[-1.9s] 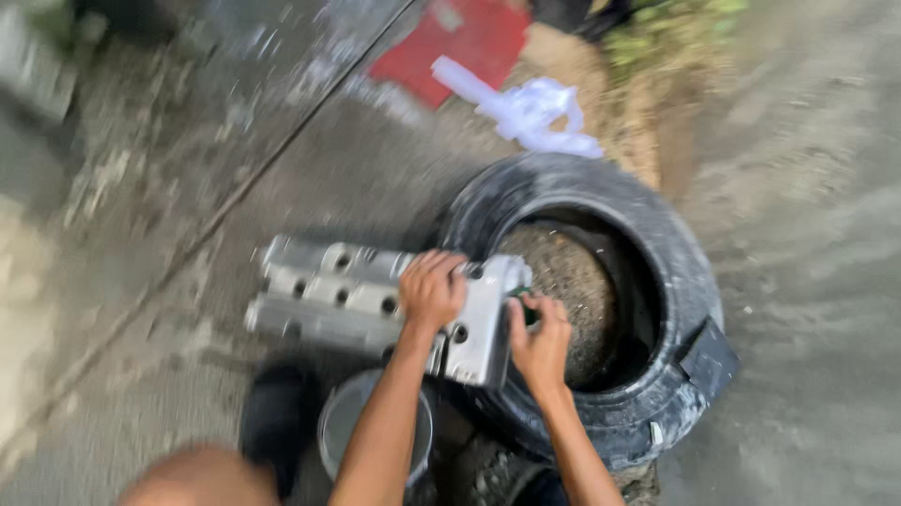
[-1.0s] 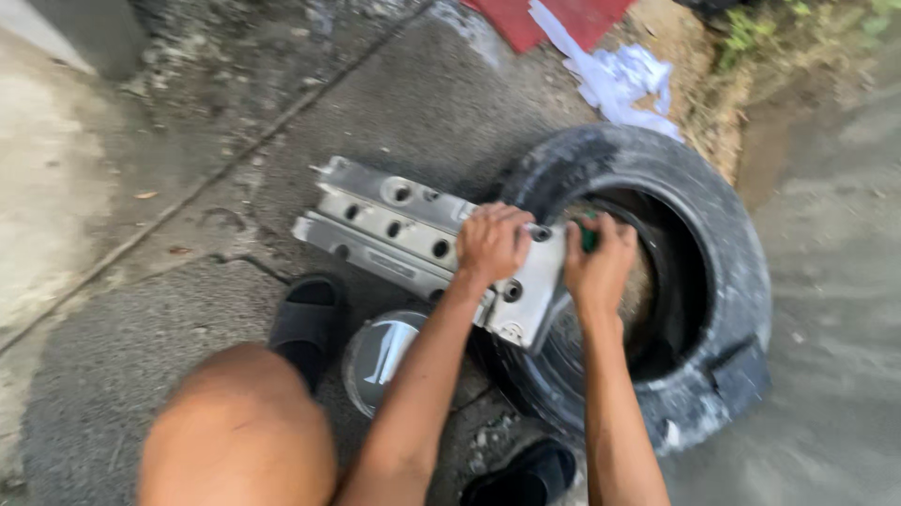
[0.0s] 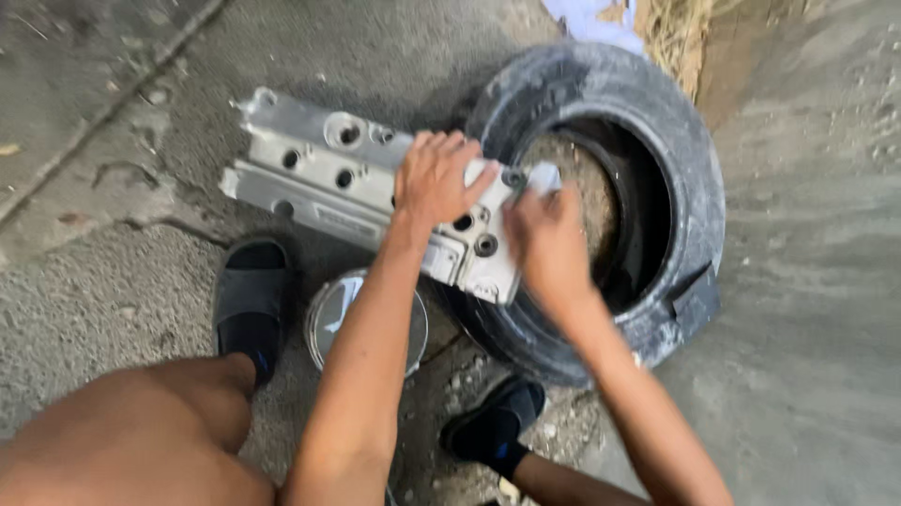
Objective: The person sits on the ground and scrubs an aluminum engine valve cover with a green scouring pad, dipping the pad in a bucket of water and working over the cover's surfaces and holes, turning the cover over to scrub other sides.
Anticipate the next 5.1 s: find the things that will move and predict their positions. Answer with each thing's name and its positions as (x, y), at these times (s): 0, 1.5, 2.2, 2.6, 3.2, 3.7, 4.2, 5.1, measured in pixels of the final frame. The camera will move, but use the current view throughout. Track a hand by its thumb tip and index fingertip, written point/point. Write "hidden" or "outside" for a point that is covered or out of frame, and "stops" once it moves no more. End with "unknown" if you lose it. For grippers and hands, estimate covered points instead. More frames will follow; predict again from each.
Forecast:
aluminum engine valve cover: (387, 194) (392, 187) (392, 184) (390, 182) (406, 195) (497, 255) stops
green pad wrapped in dark sandpaper: (532, 214) (525, 262) (512, 279) (531, 295) (664, 272) (686, 298) (672, 277) (633, 252)
left hand: (493, 166)/(473, 157) (504, 162)/(482, 151) (495, 155)/(476, 147) (494, 151)/(473, 141) (608, 170)/(604, 152) (682, 303)/(703, 270) (664, 289)/(678, 254) (641, 278)/(666, 208)
right hand: (505, 226)/(516, 224) (519, 284)/(530, 280) (503, 300)/(517, 299) (516, 310)/(526, 314) (677, 268)/(676, 260) (704, 294)/(701, 273) (688, 283)/(697, 255) (640, 241)/(653, 229)

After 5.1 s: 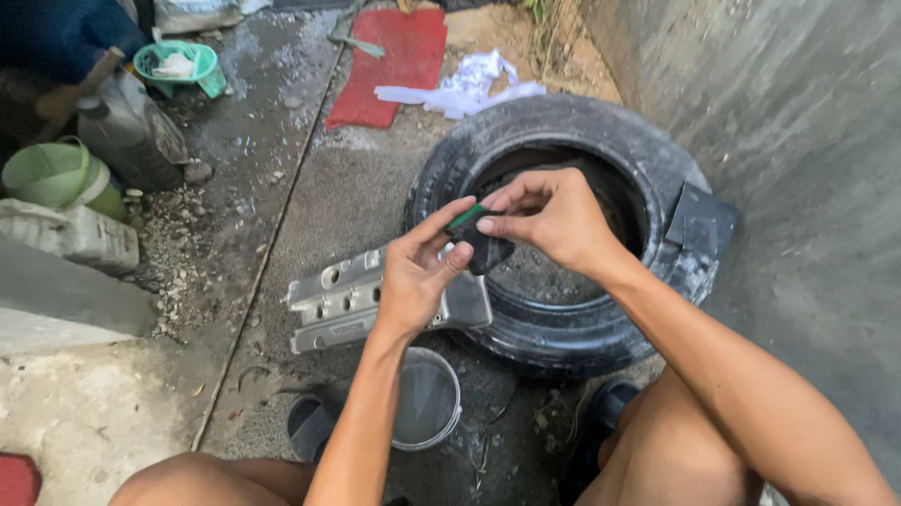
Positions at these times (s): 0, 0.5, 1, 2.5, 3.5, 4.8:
aluminum engine valve cover: (377, 295) (377, 295) (377, 295) (399, 289) (404, 290) (381, 299)
green pad wrapped in dark sandpaper: (479, 236) (446, 265) (411, 264) (426, 255) (412, 285) (342, 301)
left hand: (474, 249)/(469, 199) (440, 280)/(432, 242) (414, 271)/(401, 270) (417, 267)/(426, 245) (414, 300)/(405, 277) (350, 290)/(342, 295)
right hand: (487, 225)/(493, 212) (457, 250)/(462, 220) (460, 220)/(469, 221) (462, 218)/(446, 220) (462, 235)/(445, 234) (487, 226)/(470, 223)

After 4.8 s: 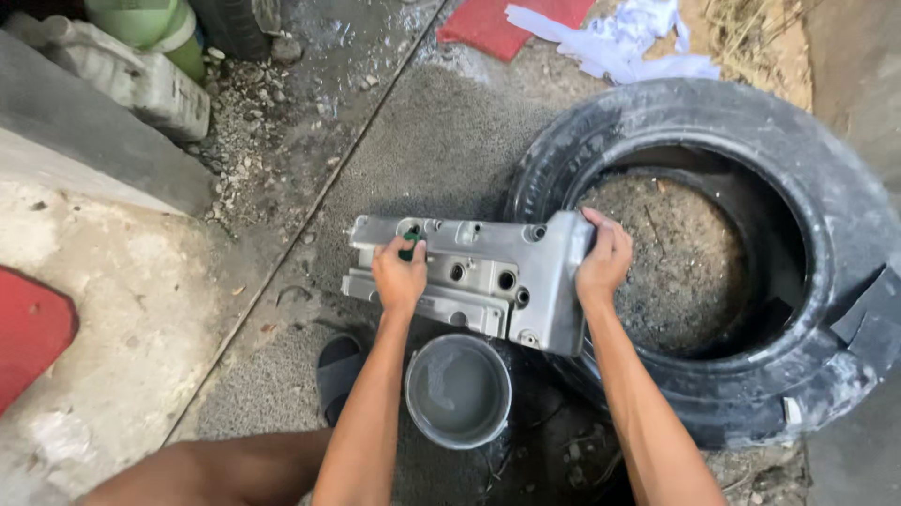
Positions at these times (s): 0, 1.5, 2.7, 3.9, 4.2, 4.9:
green pad wrapped in dark sandpaper: (410, 246) (489, 257) (424, 242) (475, 245) (438, 233) (443, 216)
left hand: (423, 237)/(411, 239) (495, 259)/(491, 262) (435, 242)/(429, 246) (487, 251)/(483, 253) (451, 227)/(442, 229) (453, 219)/(444, 215)
right hand: (609, 222)/(586, 210) (633, 226)/(611, 212) (652, 230)/(627, 217) (644, 229)/(618, 214) (645, 235)/(620, 219) (641, 239)/(617, 223)

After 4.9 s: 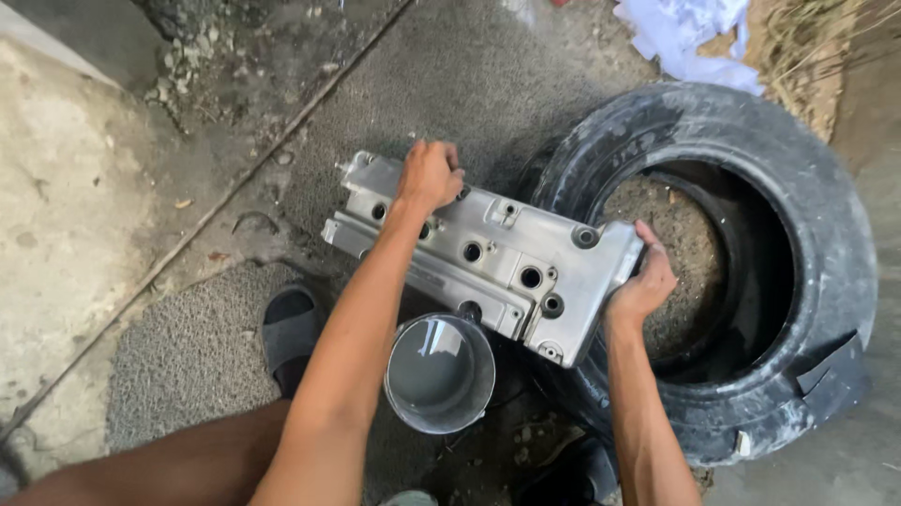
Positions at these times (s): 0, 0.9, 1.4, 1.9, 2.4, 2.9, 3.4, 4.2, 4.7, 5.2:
green pad wrapped in dark sandpaper: (452, 166) (436, 176) (429, 174) (426, 175) (436, 172) (423, 170) (415, 177) (359, 171) (396, 187) (422, 207)
left hand: (462, 172)/(453, 165) (451, 179)/(440, 175) (446, 179)/(437, 171) (442, 179)/(434, 174) (446, 180)/(436, 176) (438, 177)/(428, 171) (429, 182)/(419, 176) (375, 170)/(359, 162) (408, 187)/(397, 183) (437, 209)/(430, 206)
right hand: (660, 249)/(638, 226) (658, 256)/(638, 232) (655, 257)/(634, 232) (650, 258)/(631, 234) (645, 255)/(628, 233) (638, 255)/(621, 233) (635, 254)/(619, 233) (630, 253)/(615, 232) (643, 254)/(627, 229) (644, 253)/(628, 229)

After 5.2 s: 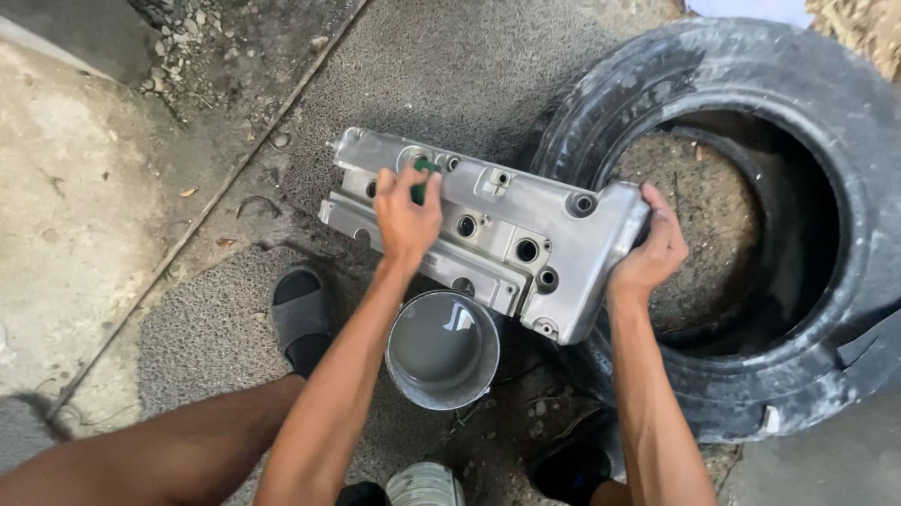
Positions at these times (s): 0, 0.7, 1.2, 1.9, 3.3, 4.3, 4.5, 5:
aluminum engine valve cover: (481, 229) (471, 222) (470, 213) (469, 205) (471, 206) (477, 207) stops
green pad wrapped in dark sandpaper: (421, 179) (519, 202) (582, 161) (560, 183) (415, 239) (443, 269) (439, 271) (410, 254)
left hand: (437, 180)/(430, 177) (534, 206)/(526, 199) (605, 171)/(599, 148) (573, 198)/(570, 163) (418, 245)/(405, 224) (436, 245)/(430, 264) (431, 247)/(419, 262) (425, 260)/(414, 273)
right hand: (662, 215)/(645, 189) (649, 204)/(633, 180) (625, 195)/(614, 177) (615, 181)/(604, 163) (631, 179)/(616, 161) (643, 178)/(627, 157) stops

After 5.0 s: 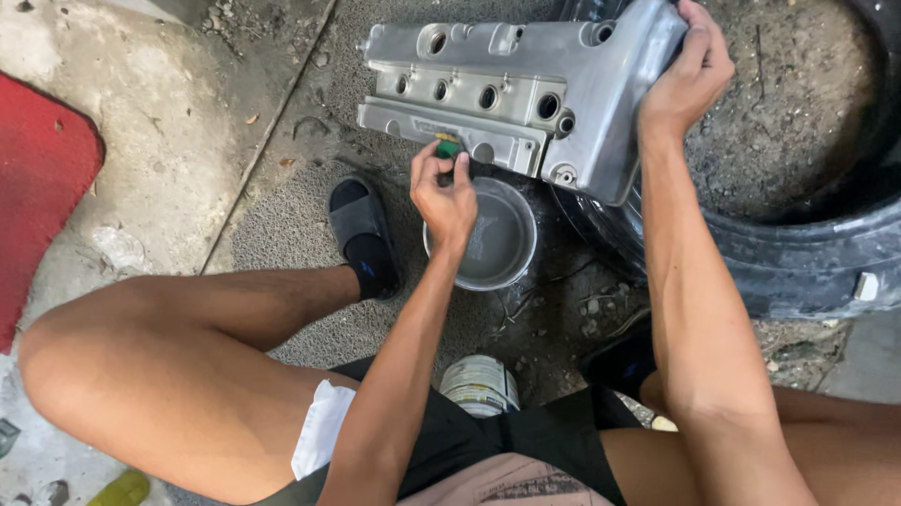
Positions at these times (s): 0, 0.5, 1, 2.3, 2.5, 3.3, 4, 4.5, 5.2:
aluminum engine valve cover: (515, 98) (516, 98) (513, 97) (514, 99) (515, 93) (487, 127) (487, 127) (518, 87) (690, 72)
green pad wrapped in dark sandpaper: (448, 152) (457, 157) (436, 154) (453, 151) (446, 173) (616, 94) (658, 97) (754, 61) outside
left hand: (463, 157)/(453, 171) (468, 163)/(466, 173) (454, 159)/(451, 169) (466, 161)/(461, 170) (459, 168)/(455, 178) (607, 86)/(599, 32) (519, 100)/(505, 17) (470, 155)/(465, 120) (606, 138)/(615, 76)
right hand: (704, 23)/(684, 2) (703, 22)/outside (706, 15)/(686, 15) (712, 7)/(690, 20) (713, 3)/(695, 17) (719, 18)/(602, 59) (720, 40)/(629, 52) (851, 4)/(735, 25) outside

